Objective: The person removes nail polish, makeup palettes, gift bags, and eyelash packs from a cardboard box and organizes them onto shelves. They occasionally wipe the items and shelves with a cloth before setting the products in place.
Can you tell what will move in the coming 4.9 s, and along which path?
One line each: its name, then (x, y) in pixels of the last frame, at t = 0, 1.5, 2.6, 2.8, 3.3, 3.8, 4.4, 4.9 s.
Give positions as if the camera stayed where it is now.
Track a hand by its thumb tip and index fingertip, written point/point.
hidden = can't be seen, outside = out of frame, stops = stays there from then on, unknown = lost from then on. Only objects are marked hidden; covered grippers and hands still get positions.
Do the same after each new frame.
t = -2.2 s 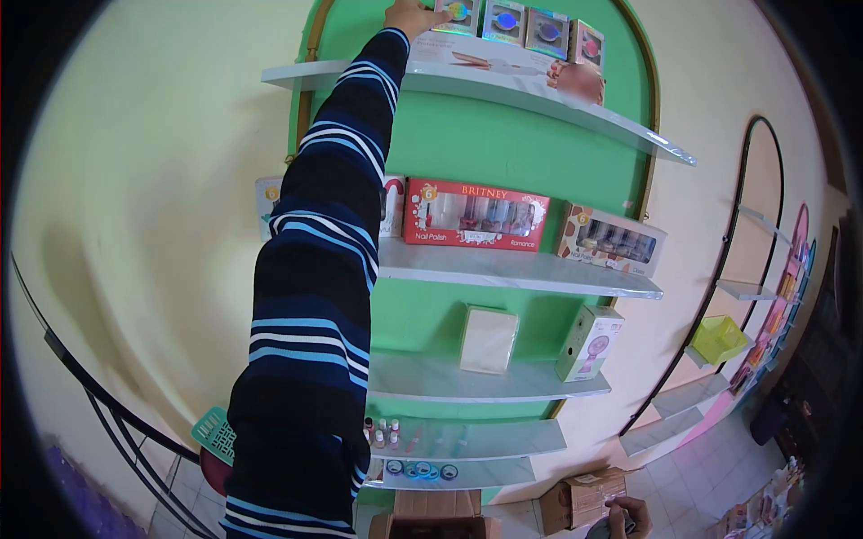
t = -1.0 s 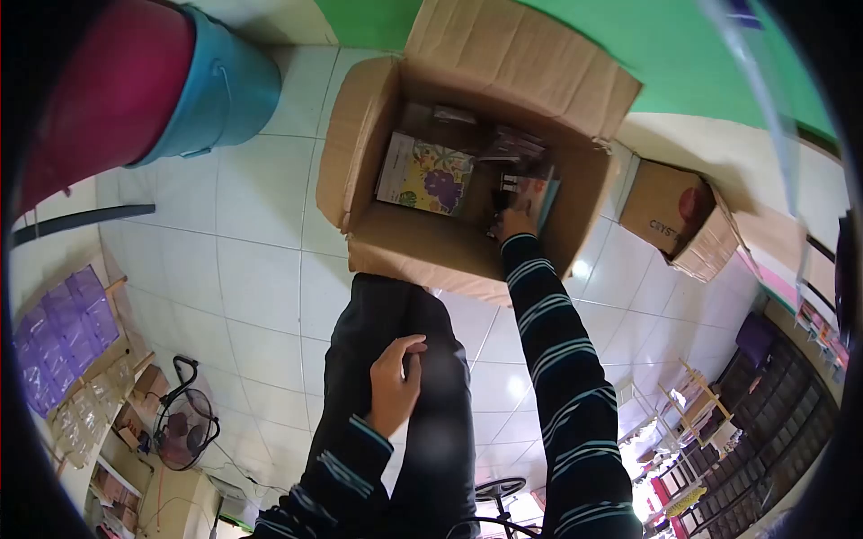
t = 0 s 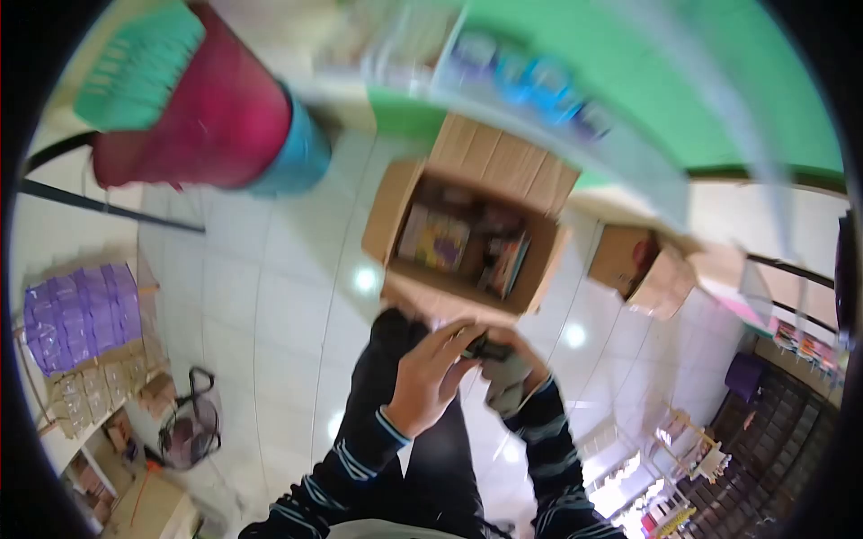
grey cloth: (506, 381) (785, 198) (543, 310) (547, 313) (559, 322) (575, 334) (822, 271) (817, 221)
black nail polish bottle: (483, 349) (784, 146) stops
black nail polish bottle: hidden hidden hidden hidden hidden (513, 315) (810, 200) (792, 169)
left hand: (473, 364)/(476, 328) (372, 512)/(359, 451) (417, 378)/(413, 356) (441, 358)/(439, 341) (441, 353)/(439, 341) (502, 320)/(500, 286) (571, 334)/(566, 273) (508, 335)/(502, 287)
right hand: (494, 348)/(481, 331) (775, 150)/(784, 127) (534, 294)/(537, 282) (493, 271)/(492, 269) (488, 259)/(490, 260) (537, 315)/(528, 320) (823, 221)/(823, 208) (805, 178)/(804, 165)

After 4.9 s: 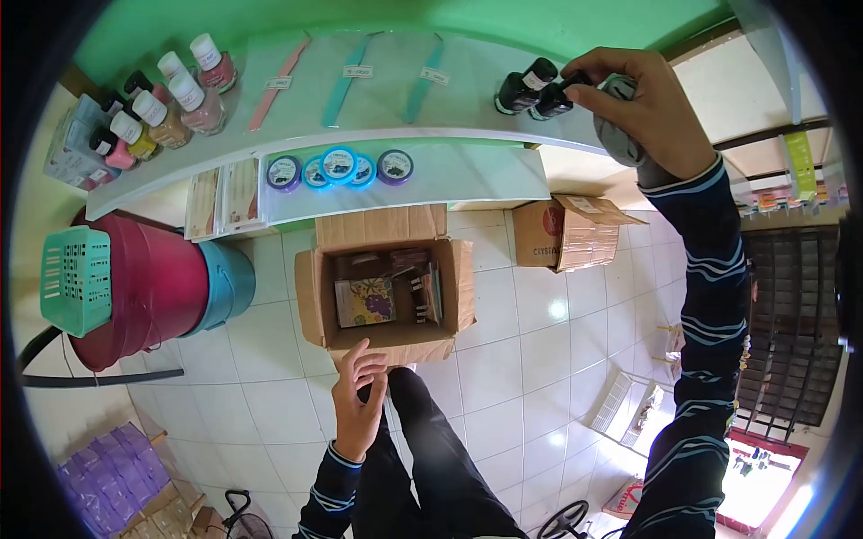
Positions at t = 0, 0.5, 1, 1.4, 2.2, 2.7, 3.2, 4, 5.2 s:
grey cloth: (620, 124) (621, 121) (714, 135) (121, 59) (131, 59) hidden (596, 48) outside (93, 135)
dark nail polish bottle with black cap: (115, 108) (115, 108) (115, 108) (113, 110) (126, 105) hidden (524, 43) hidden hidden
left hand: (386, 375)/(367, 343) (365, 373)/(346, 342) (350, 398)/(330, 370) (301, 424)/(280, 397) (280, 416)/(260, 391) (271, 419)/(250, 392) (288, 411)/(268, 382) (299, 423)/(278, 396) (284, 428)/(265, 404)
right hand: (574, 95)/(573, 80) (575, 93)/(577, 83) (639, 51)/outside (112, 94)/(116, 66) (122, 100)/(128, 79) unknown

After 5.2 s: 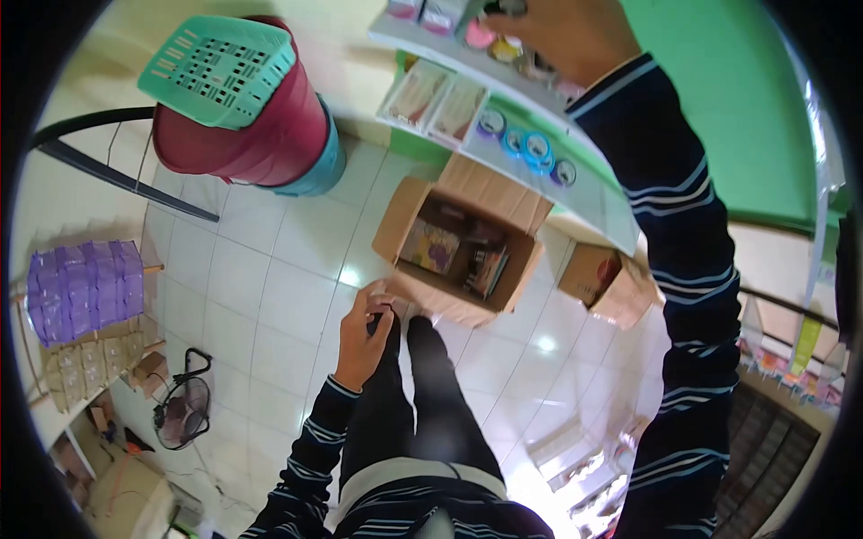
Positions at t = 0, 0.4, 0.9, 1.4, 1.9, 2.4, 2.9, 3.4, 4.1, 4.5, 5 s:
grey cloth: (510, 7) (536, 267) (523, 282) (512, 293) (606, 460) (618, 460) (739, 280) (720, 246) (735, 301) (703, 381) (717, 265)
small black and gold box: hidden hidden hidden (480, 290) (579, 434) (630, 438) (744, 264) (719, 230) stops
small black and gold box: hidden hidden hidden (482, 294) (603, 517) (654, 503) (649, 420) (610, 422) (662, 426) (750, 390) (752, 275)
left hand: (391, 314)/(383, 287) (409, 320)/(403, 298) (439, 321)/(438, 307) (458, 309)/(449, 281) (553, 444)/(569, 381) (607, 465)/(629, 402) (631, 379)/(613, 356) (583, 405)/(581, 373) (635, 398)/(636, 371) (719, 356)/(705, 343) (716, 235)/(733, 217)
right hand: (499, 17)/outside (524, 249)/(530, 243) (474, 261)/(475, 257) (497, 300)/(496, 279) (610, 440)/(624, 442) (617, 449)/(648, 406) (729, 265)/(752, 253) (708, 232)/(731, 215) (728, 278)/(751, 262) (705, 365)/(712, 343) (714, 250)/(729, 239)

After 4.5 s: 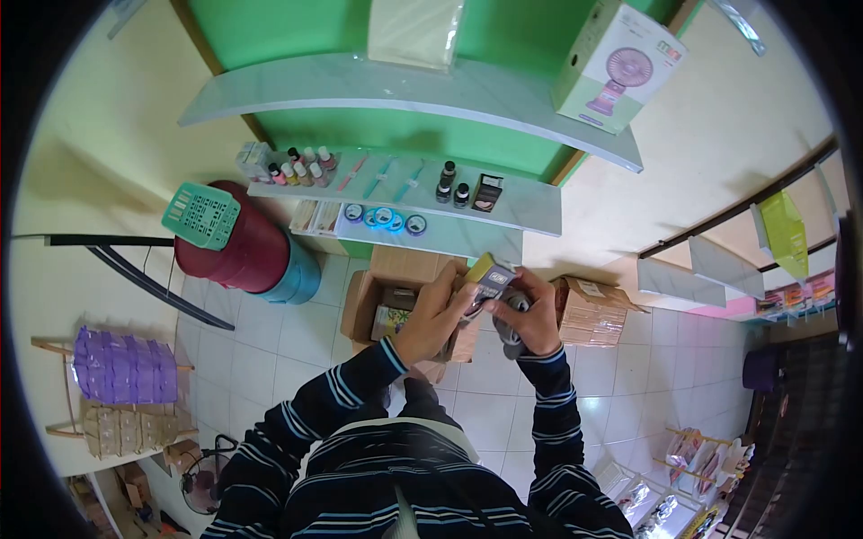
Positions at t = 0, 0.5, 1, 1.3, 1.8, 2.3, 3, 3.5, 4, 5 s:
grey cloth: (510, 321) (540, 221) (537, 221) (533, 226) (484, 342) hidden hidden hidden (400, 347) (428, 399)
small black and gold box: (484, 286) (520, 200) stops
small black and gold box: hidden hidden hidden hidden hidden hidden hidden hidden (374, 347) (404, 362)
small black and gold box: hidden hidden hidden hidden hidden hidden hidden hidden (361, 338) (376, 351)
left hand: (472, 282)/(471, 281) (489, 197)/(494, 172) (489, 201)/(497, 173) (488, 203)/(501, 158) (383, 296)/(362, 268) (374, 368)/(369, 359) (380, 367)/(377, 362) (379, 369)/(375, 364) (380, 363)/(371, 336) (395, 359)/(389, 323)
right hand: (485, 301)/(496, 281) (524, 210)/(535, 191) (519, 211)/(531, 192) (516, 213)/(530, 192) (478, 325)/(481, 318) (427, 345)/(429, 346) (433, 348)/(434, 349) (436, 342)/(438, 328) (391, 356)/(379, 338) (391, 395)/(425, 325)

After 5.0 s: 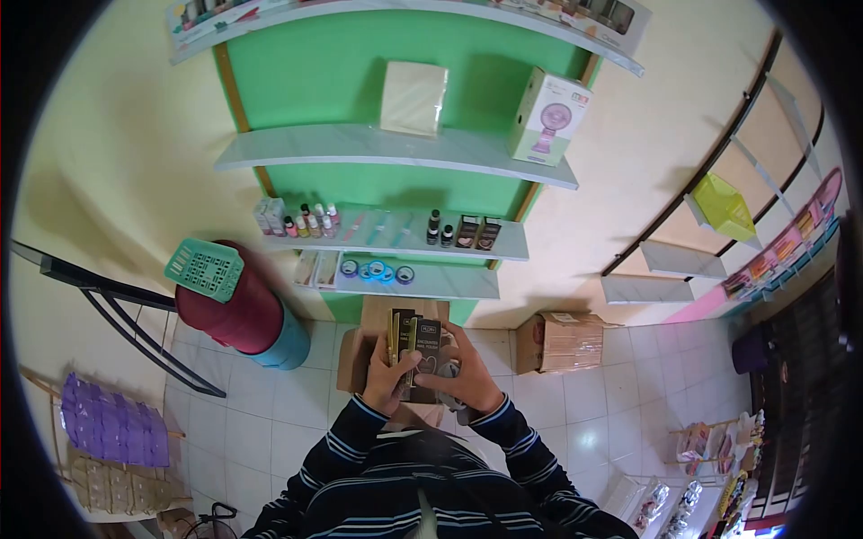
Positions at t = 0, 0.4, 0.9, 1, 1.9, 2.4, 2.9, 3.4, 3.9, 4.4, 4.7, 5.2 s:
grey cloth: (450, 381) (518, 326) (520, 250) (519, 252) (493, 367) (548, 320) (532, 233) (533, 237) (521, 300) (535, 219) (544, 230) (558, 247)
small black and gold box: (426, 353) (513, 293) (510, 237) stops
small black and gold box: (406, 340) (417, 343) (385, 354) (385, 352) (467, 336) (550, 291) (523, 214) stops
small black and gold box: (396, 334) (402, 337) (370, 353) (370, 352) (450, 331) (454, 315) (415, 321) (412, 319) (466, 315) (508, 198) (498, 205) (499, 209)
left hand: (418, 354)/(408, 330) (420, 347)/(412, 334) (391, 358)/(381, 350) (392, 357)/(381, 349) (475, 349)/(458, 329) (460, 309)/(455, 310) (417, 312)/(416, 317) (411, 309)/(412, 312) (457, 312)/(454, 307) (437, 318)/(418, 285) (401, 331)/(382, 303) (396, 337)/(379, 310)
right hand: (419, 381)/(438, 322) (500, 305)/(508, 291) (504, 251)/(512, 235) (504, 251)/(511, 236) (468, 362)/(477, 319) (533, 303)/(564, 279) (516, 227)/(529, 203) (518, 236)/(528, 202) (503, 294)/(502, 277) (517, 210)/(520, 191) (500, 209)/(501, 192) (502, 214)/(500, 198)

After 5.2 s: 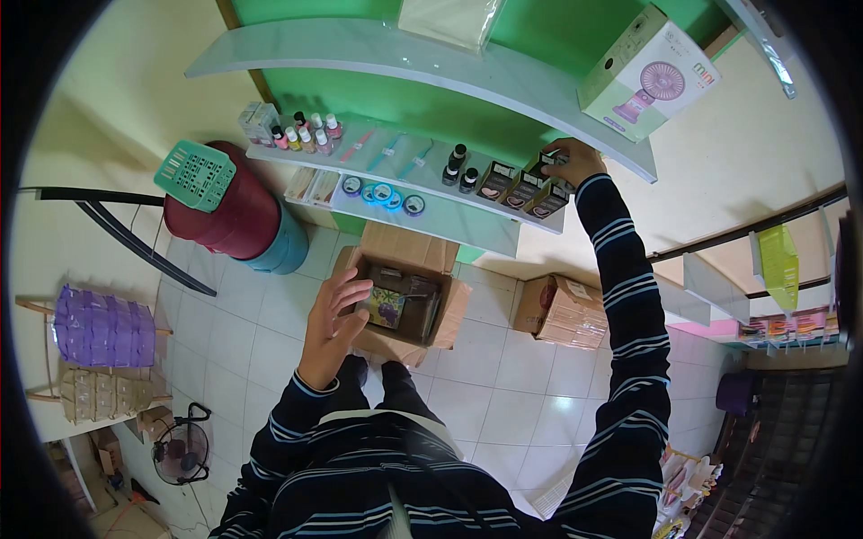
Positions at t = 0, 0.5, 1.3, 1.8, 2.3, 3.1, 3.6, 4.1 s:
grey cloth: (604, 244) (611, 266) hidden hidden (405, 338) (412, 313) (303, 352) (391, 389)
yellow dinosaur box: (383, 307) (383, 307) (383, 307) (385, 310) (381, 307) (364, 332) (361, 321) (293, 282)
left hand: (366, 314)/(354, 270) (348, 313)/(337, 276) (366, 360)/(362, 349) (366, 346)/(364, 338) (360, 360)/(354, 353) (363, 399)/(356, 349) (342, 389)/(332, 342) (262, 376)/(236, 294)
right hand: (546, 171)/(549, 150) (602, 230)/(611, 222) (402, 326)/(406, 324) (397, 320)/(400, 323) (398, 323)/(404, 321) (400, 325)/(420, 292) (335, 381)/(293, 345) (406, 392)/(384, 380)

